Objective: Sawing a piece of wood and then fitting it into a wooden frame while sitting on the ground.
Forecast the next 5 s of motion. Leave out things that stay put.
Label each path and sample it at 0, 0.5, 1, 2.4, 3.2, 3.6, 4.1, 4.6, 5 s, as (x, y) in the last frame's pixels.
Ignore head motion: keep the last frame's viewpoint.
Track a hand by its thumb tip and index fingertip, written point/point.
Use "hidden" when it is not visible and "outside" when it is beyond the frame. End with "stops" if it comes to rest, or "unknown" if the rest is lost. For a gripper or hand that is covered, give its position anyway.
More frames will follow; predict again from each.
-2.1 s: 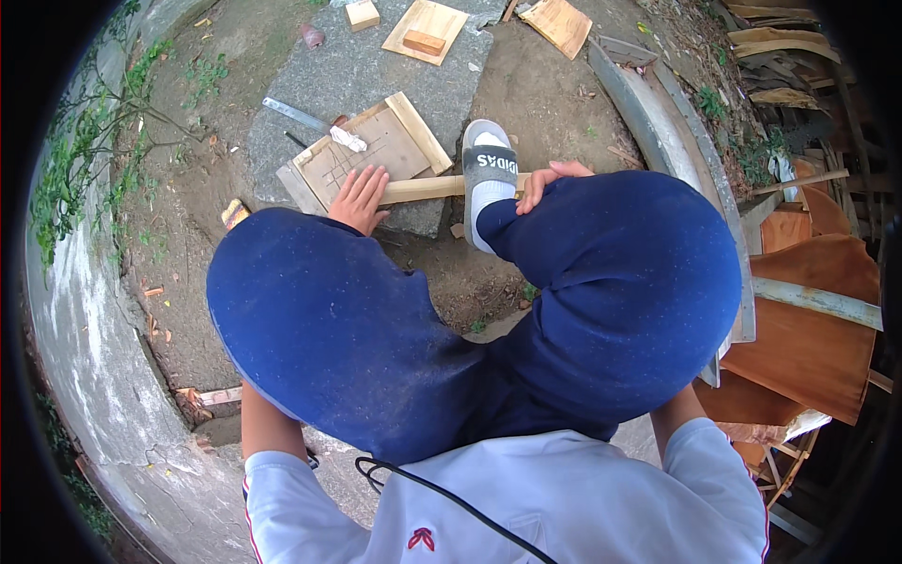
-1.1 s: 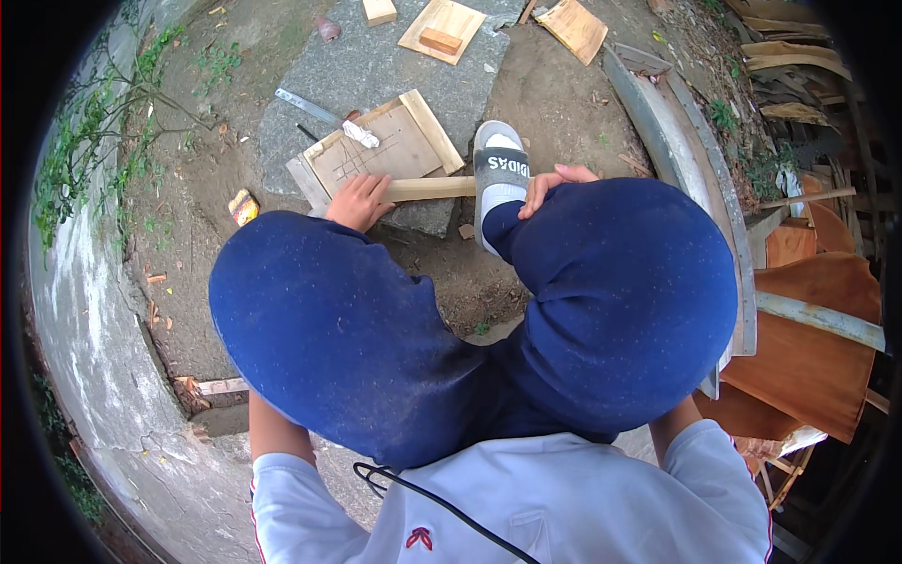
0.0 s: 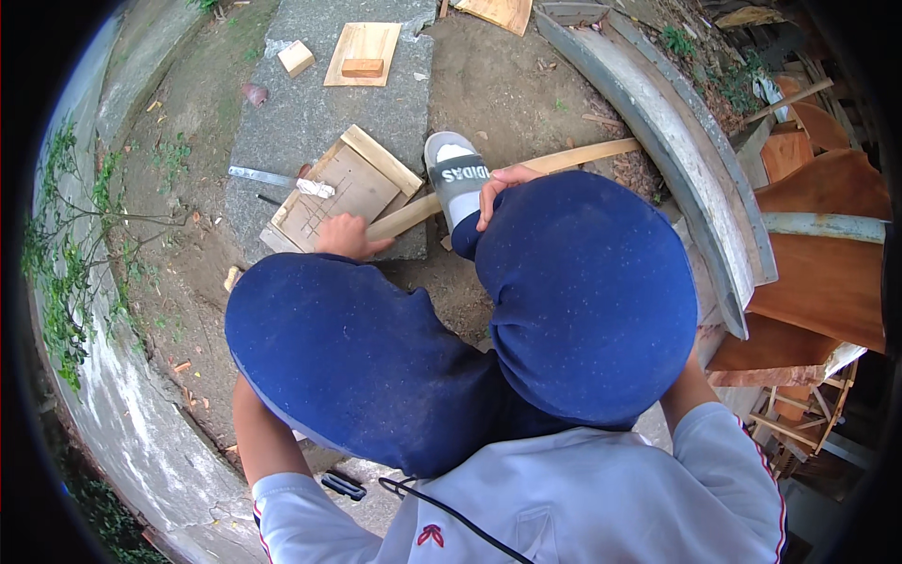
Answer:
short pale wooden slat: (392, 223) (297, 152) (297, 176) (268, 261) (305, 239) (324, 235) (326, 231) stops
plywood board with grid marks: (335, 195) (335, 195) (335, 195) (339, 217) (294, 129) stops
left hand: (392, 233)/(358, 228) (278, 148)/(238, 188) (280, 179)/(265, 218) (266, 280)/(287, 275) (306, 258)/(324, 269) (340, 257)/(341, 273) (344, 248)/(342, 265) (338, 249)/(338, 261) (326, 253)/(326, 259)
right hand: (496, 179)/(490, 214) (561, 195)/(548, 221) (620, 181)/(607, 192) (377, 238)/(306, 208) (293, 176)/(292, 153) (338, 248)/(340, 229) (342, 233)/(343, 225) stops

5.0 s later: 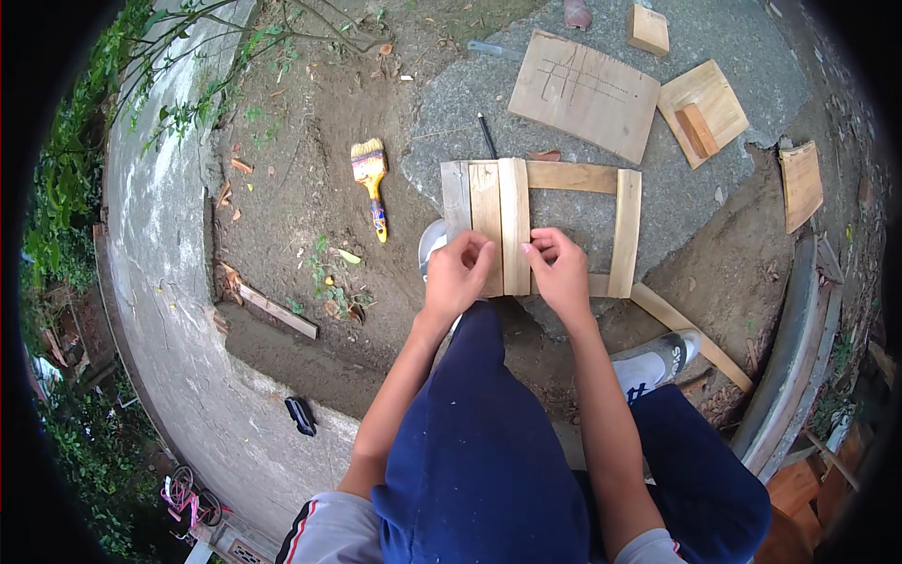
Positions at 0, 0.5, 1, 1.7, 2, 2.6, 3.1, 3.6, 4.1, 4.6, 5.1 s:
long pale wooden slat: (693, 336) (693, 336) (693, 336) (693, 336) (693, 336) (693, 336) (693, 336) (693, 336) (693, 336) (712, 321) (698, 323)
left hand: (489, 247)/(483, 249) (484, 254)/(463, 218) (483, 261)/(472, 216) (501, 267)/(512, 218) (505, 273)/(513, 218) (505, 270)/(512, 216) (513, 266)/(512, 216) (519, 263)/(512, 214) (524, 262)/(512, 212) stops
right hand: (526, 247)/(533, 236) (526, 246)/(533, 235) (526, 246)/(534, 235) (525, 246)/(534, 234) (526, 245)/(534, 233) (526, 246)/(534, 234) (524, 246)/(532, 235) (534, 239)/(540, 231) (660, 288)/(673, 289) (671, 298)/(685, 282) (658, 306)/(673, 287)

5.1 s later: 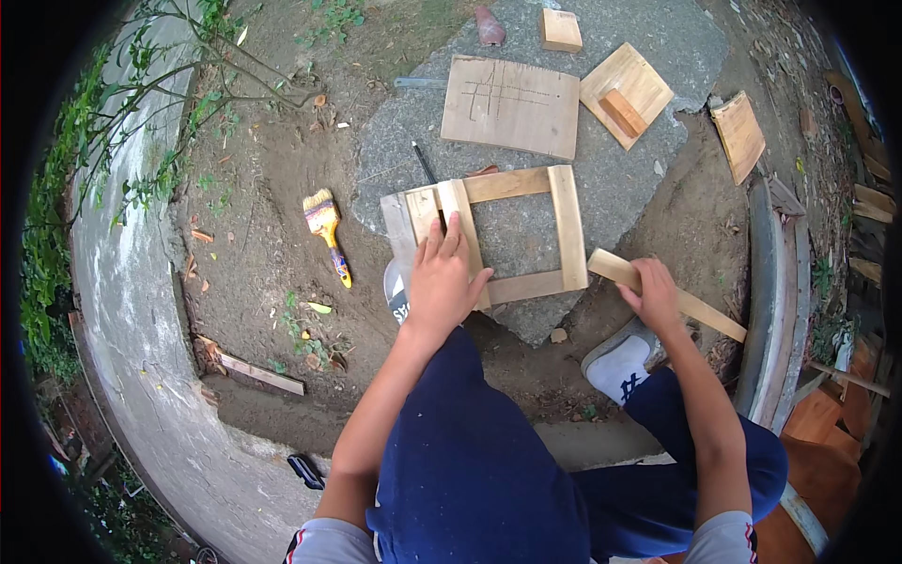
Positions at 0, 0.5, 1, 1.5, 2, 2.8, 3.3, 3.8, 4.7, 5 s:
short pale wooden slat: (465, 240) (453, 236) (453, 231) (453, 231) (453, 231) (453, 231) (453, 231) (453, 231) (442, 237) (445, 240)
long pale wooden slat: (669, 293) (638, 310) (587, 285) (481, 270) (454, 72) (594, 27) (707, 64) (751, 115) (599, 149) (592, 146)
left hand: (483, 271)/(461, 231) (477, 264)/(458, 230) (404, 241)/(455, 247) (216, 213)/(236, 203) (467, 211)/(496, 205) (656, 308)/(659, 163) (729, 77)/(701, 51) unknown
right hand: (625, 288)/(634, 266) (565, 306)/(574, 280) (476, 283)/(488, 243) (622, 323)/(625, 293) (529, 159)/(557, 138) (306, 208)/(358, 120) (313, 47)/outside (734, 138)/(706, 166) (585, 175)/(599, 183) (585, 195)/(595, 205)

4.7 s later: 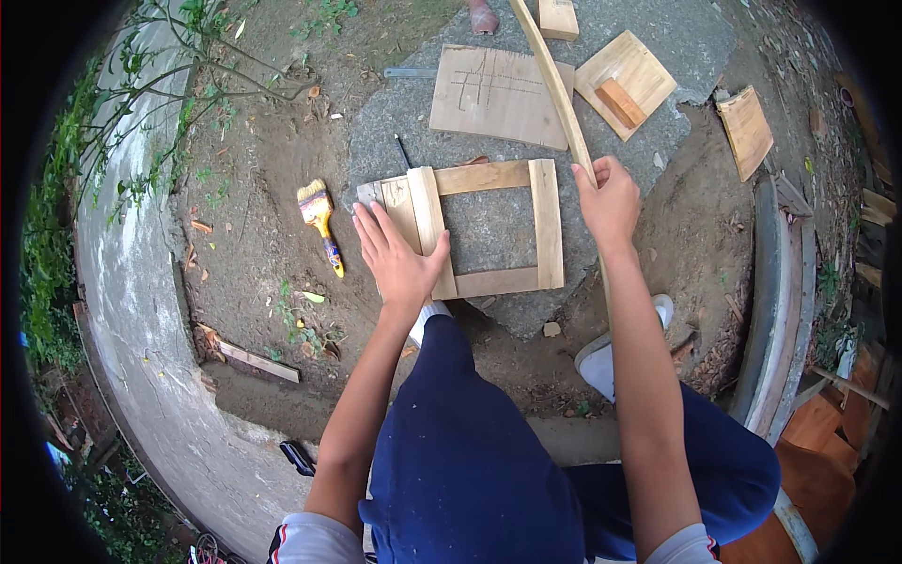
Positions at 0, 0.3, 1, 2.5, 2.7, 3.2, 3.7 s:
long pale wooden slat: (575, 138) (572, 136) (569, 151) (536, 154) (517, 136) (452, 127) (450, 127)
left hand: (441, 236)/(371, 203) (450, 239)/(398, 195) (451, 242)/(421, 198) (451, 241)/(421, 199) unknown
right hand: (579, 166)/(595, 174) (580, 187)/(590, 197) (574, 194)/(573, 207) (548, 290)/(544, 312) (529, 258)/(533, 281) (457, 166)/(468, 166) (482, 263)/(486, 254)

